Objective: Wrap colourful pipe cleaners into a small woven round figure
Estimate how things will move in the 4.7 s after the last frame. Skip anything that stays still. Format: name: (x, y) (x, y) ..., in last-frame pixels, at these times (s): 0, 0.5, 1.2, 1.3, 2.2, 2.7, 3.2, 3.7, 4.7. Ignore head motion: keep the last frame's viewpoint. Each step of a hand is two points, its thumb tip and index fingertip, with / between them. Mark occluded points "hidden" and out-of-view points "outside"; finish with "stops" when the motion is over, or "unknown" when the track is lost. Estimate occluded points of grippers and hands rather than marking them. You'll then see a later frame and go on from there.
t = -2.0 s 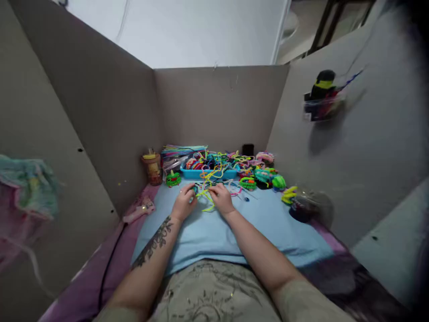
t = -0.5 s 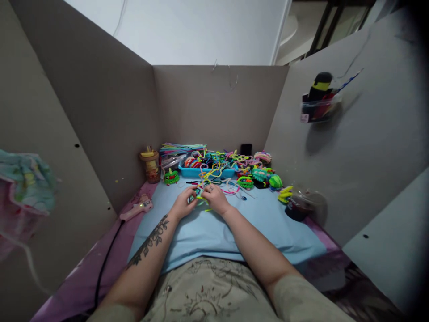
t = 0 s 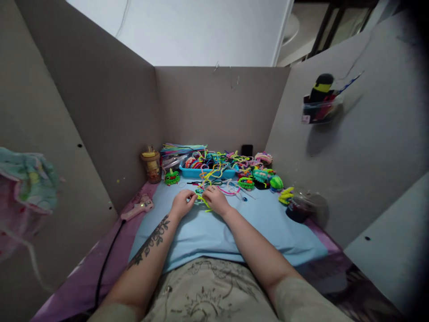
neon yellow pipe cleaner: (202, 201) (204, 202) (197, 198) (198, 194) (197, 193) (199, 193) (199, 197) (198, 196) (193, 207)
left hand: (196, 196)/(196, 199) (195, 197)/(196, 198) (191, 195)/(192, 196) (192, 195)/(192, 197) (188, 189)/(190, 191) (191, 190)/(193, 193) (196, 192)/(193, 197) (189, 186)/(188, 191) (196, 193)/(194, 187)
right hand: (204, 196)/(202, 198) (212, 188)/(205, 187) (198, 206)/(199, 205) (200, 197)/(202, 202) (204, 193)/(202, 192) (209, 193)/(203, 191) (201, 199)/(197, 198) (202, 199)/(199, 199) (201, 204)/(196, 201)

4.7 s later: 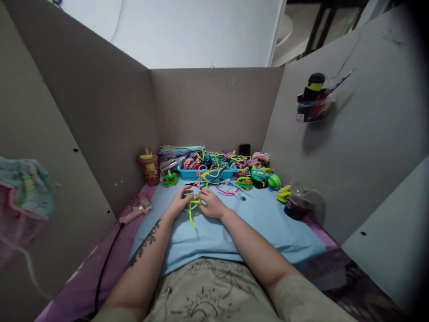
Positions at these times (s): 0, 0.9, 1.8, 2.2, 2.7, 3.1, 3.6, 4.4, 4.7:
neon yellow pipe cleaner: (192, 208) (202, 200) (201, 196) (202, 199) (199, 196) (196, 188) (199, 191) (201, 200) (203, 202)
left hand: (195, 194)/(193, 188) (196, 202)/(196, 187) (194, 199)/(195, 189) (195, 202)/(201, 193) (194, 200)/(197, 195) (190, 193)/(188, 189) (195, 196)/(190, 191) (192, 194)/(190, 190) (195, 198)/(194, 192)
right hand: (199, 205)/(194, 202) (203, 194)/(202, 190) (205, 192)/(200, 189) (204, 193)/(200, 192) (203, 194)/(199, 189) (201, 195)/(204, 188) (204, 189)/(207, 189) (200, 196)/(199, 194) (200, 196)/(200, 193)

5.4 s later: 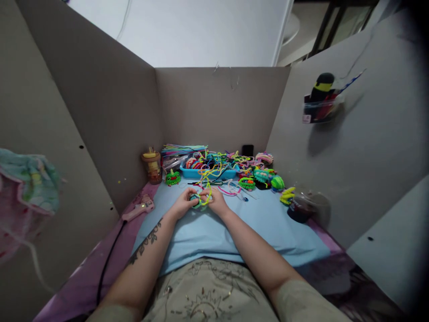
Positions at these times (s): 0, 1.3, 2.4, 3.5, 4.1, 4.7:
neon yellow pipe cleaner: (206, 198) (206, 190) (201, 190) stops
left hand: (200, 200)/(196, 194) (200, 199)/(200, 194) (198, 198)/(195, 191) (198, 193)/(192, 181) (201, 198)/(197, 189) (201, 202)/(197, 187)
right hand: (201, 196)/(198, 196) (206, 189)/(206, 191) (201, 196)/(200, 194) (198, 197)/(200, 196) (201, 194)/(203, 195) (201, 196)/(201, 198)

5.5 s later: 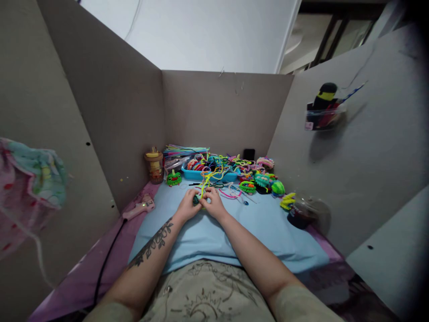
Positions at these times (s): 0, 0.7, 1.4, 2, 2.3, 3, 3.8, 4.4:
small teal woven round figure: (196, 200) (200, 202) (196, 199) (198, 198) (198, 198) (195, 197) (187, 192) (188, 192)
left hand: (201, 203)/(201, 195) (202, 208)/(205, 199) (198, 202)/(199, 192) (201, 203)/(202, 195) (202, 202)/(201, 194) (204, 198)/(200, 197) (196, 191)/(191, 191) (197, 192)/(192, 191)
right hand: (201, 200)/(202, 201) (218, 191)/(213, 184) (205, 193)/(205, 194) (204, 197)/(209, 199) (203, 197)/(206, 196) (204, 199)/(202, 198) (200, 203)/(197, 203) (212, 188)/(205, 195)

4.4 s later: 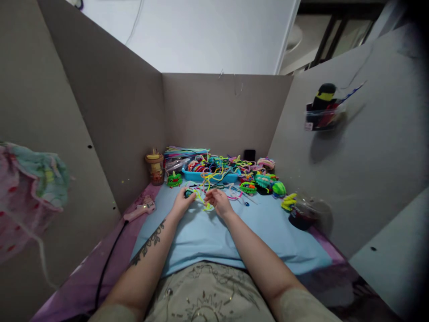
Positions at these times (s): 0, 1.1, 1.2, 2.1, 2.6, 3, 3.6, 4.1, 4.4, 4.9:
small teal woven round figure: (188, 193) (194, 196) (193, 196) (197, 198) (195, 197) (194, 198) (198, 200) (200, 203) (202, 195) (198, 196)
neon yellow pipe cleaner: (203, 199) (204, 199) (204, 199) (208, 213) (208, 213) (210, 213) (203, 202) (204, 203) (206, 188) (204, 190)
left hand: (197, 193)/(193, 192) (201, 197)/(197, 195) (201, 196)/(197, 195) (204, 200)/(202, 198) (201, 196)/(199, 195) (201, 199)/(200, 196) (200, 200)/(200, 195) (202, 203)/(202, 195) (204, 204)/(201, 190) (203, 201)/(200, 194)
right hand: (212, 189)/(206, 196) (206, 198)/(202, 198) (203, 198)/(201, 196) (204, 195)/(203, 198) (203, 196)/(204, 200) (206, 193)/(206, 202) (204, 198)/(204, 199) (205, 197)/(206, 201) (209, 193)/(207, 196) (205, 194)/(206, 198)

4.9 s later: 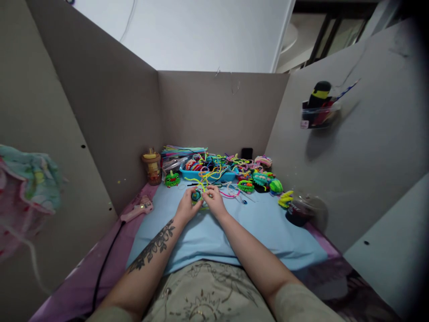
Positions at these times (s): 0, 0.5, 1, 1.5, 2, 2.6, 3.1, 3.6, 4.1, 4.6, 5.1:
small teal woven round figure: (196, 195) (197, 197) (193, 195) (194, 196) (198, 195) (197, 195) (197, 194) (191, 192) (183, 189) (187, 191) (196, 194)
neon yellow pipe cleaner: (202, 189) (204, 190) (206, 197) (204, 196) (205, 194) (204, 194) (203, 195) (199, 193) (193, 197) (197, 205) (202, 206)
left hand: (200, 201)/(198, 193) (201, 203)/(198, 202) (197, 200)/(195, 199) (198, 201)/(196, 199) (200, 201)/(199, 201) (198, 200)/(197, 199) (198, 201)/(197, 199) (195, 196)/(192, 195) (188, 191)/(184, 189) (192, 193)/(187, 189) (199, 199)/(197, 194)
right hand: (203, 193)/(203, 198) (211, 193)/(203, 188) (214, 189)/(209, 187) (210, 192)/(205, 191) (209, 193)/(208, 186) (203, 199)/(203, 190) (201, 202)/(202, 191) (204, 198)/(204, 190) (200, 203)/(197, 199) (204, 194)/(201, 195) (204, 195)/(201, 195)

